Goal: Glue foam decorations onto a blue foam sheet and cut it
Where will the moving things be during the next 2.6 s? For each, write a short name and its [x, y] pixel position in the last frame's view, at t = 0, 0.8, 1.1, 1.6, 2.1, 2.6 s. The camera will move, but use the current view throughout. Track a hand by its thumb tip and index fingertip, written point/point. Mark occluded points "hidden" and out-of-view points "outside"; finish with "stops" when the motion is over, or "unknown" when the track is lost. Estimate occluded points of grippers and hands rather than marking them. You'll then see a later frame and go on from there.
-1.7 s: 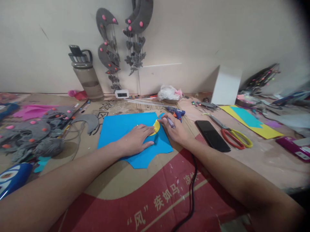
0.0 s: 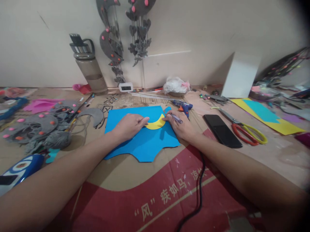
left hand: [150, 118]/[147, 127] [155, 134]/[155, 130] [155, 134]/[155, 130] [155, 135]/[155, 130] [154, 135]/[155, 131] [152, 129]/[154, 129]
right hand: [166, 114]/[165, 120] [166, 114]/[165, 119] [166, 114]/[166, 119] [166, 114]/[165, 119] [165, 116]/[166, 119] [163, 122]/[166, 119]

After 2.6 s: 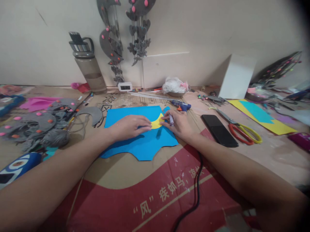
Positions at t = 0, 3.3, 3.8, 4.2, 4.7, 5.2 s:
left hand: [150, 128]/[152, 128] [144, 128]/[146, 128] [147, 133]/[150, 129] [160, 153]/[156, 153] [158, 157]/[154, 157] [161, 141]/[158, 133]

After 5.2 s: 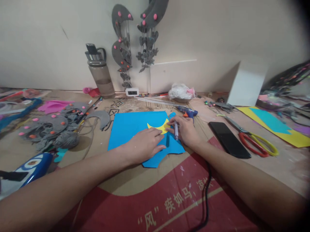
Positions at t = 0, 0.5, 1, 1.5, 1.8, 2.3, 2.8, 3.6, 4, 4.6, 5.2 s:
left hand: [167, 148]/[164, 140] [165, 148]/[163, 139] [165, 149]/[164, 136] [166, 150]/[164, 136] [166, 149]/[164, 135] [166, 150]/[164, 136] [166, 149]/[164, 136] [166, 150]/[165, 137] [159, 133]/[162, 130] [159, 142]/[158, 138] [164, 147]/[161, 140]

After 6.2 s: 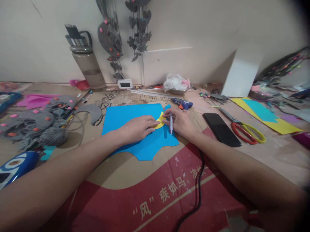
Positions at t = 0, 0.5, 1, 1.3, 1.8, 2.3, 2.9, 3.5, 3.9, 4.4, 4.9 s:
large blue foam sheet: [139, 130] [139, 130] [139, 130] [139, 130] [139, 130] [139, 130] [131, 137] [130, 141] [129, 141] [130, 140] [126, 142]
yellow foam crescent: [158, 124] [161, 122] [161, 120] [162, 120] [161, 121] [162, 120] [157, 126] [156, 129] [156, 129] [157, 129] [154, 131]
purple pen: [171, 123] [178, 116] [183, 115] [180, 116] [175, 127] [173, 127] [168, 133] [165, 121] [168, 116] [172, 117] [173, 118]
left hand: [155, 130]/[160, 126] [163, 137]/[161, 127] [165, 138]/[164, 123] [165, 137]/[164, 123] [165, 137]/[164, 124] [164, 137]/[163, 124] [158, 145]/[158, 130] [158, 147]/[158, 133] [158, 145]/[157, 132] [158, 146]/[158, 133] [155, 148]/[155, 135]
right hand: [165, 119]/[165, 116] [169, 110]/[166, 114] [174, 107]/[170, 108] [171, 109]/[168, 111] [169, 127]/[170, 122] [170, 125]/[170, 120] [163, 132]/[164, 126] [159, 117]/[161, 114] [161, 113]/[162, 114] stops

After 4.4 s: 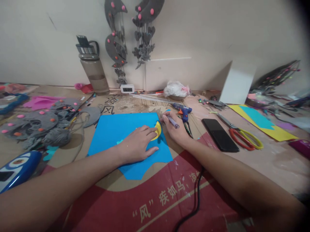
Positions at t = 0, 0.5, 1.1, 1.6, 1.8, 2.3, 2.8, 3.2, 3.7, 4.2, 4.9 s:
yellow foam crescent: [157, 133] [154, 134] [153, 135] [153, 134] [153, 134] [146, 138] [149, 137] [149, 137] [149, 137] [146, 138] [146, 138]
purple pen: [172, 121] [173, 122] [172, 127] [172, 128] [169, 129] [169, 129] [170, 127] stops
left hand: [158, 149]/[158, 136] [155, 151]/[155, 139] [153, 153]/[154, 141] [153, 152]/[154, 140] [153, 152]/[155, 139] [137, 118]/[140, 124] [147, 142]/[143, 143] [146, 142]/[142, 143] [146, 142]/[142, 143] [140, 123]/[139, 132] [131, 113]/[134, 125]
right hand: [163, 116]/[163, 119] [161, 117]/[162, 120] [159, 119]/[158, 122] [159, 120]/[158, 123] [156, 123]/[156, 125] [155, 124]/[156, 127] [157, 121]/[156, 126] stops

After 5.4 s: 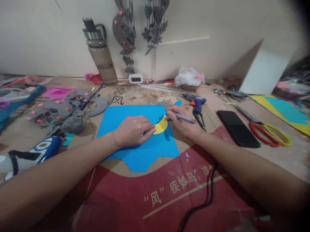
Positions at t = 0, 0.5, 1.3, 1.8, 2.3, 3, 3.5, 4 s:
purple pen: [183, 117] [183, 117] [183, 113] [182, 111] stops
left hand: [155, 131]/[153, 129] [162, 140]/[160, 130] [162, 128]/[162, 130] stops

